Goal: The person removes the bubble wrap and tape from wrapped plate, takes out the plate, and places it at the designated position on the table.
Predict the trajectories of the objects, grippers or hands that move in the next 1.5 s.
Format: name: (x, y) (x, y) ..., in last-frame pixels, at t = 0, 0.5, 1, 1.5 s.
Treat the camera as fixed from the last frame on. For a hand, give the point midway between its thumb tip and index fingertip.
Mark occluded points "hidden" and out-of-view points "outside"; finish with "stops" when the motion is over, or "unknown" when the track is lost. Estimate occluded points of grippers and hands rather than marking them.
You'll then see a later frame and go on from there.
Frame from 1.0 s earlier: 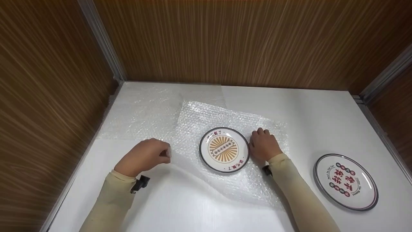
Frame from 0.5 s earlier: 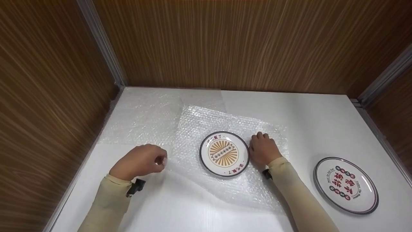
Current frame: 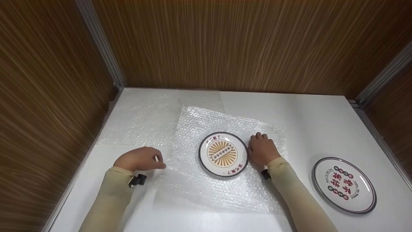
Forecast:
left hand: (167, 164) (177, 142) stops

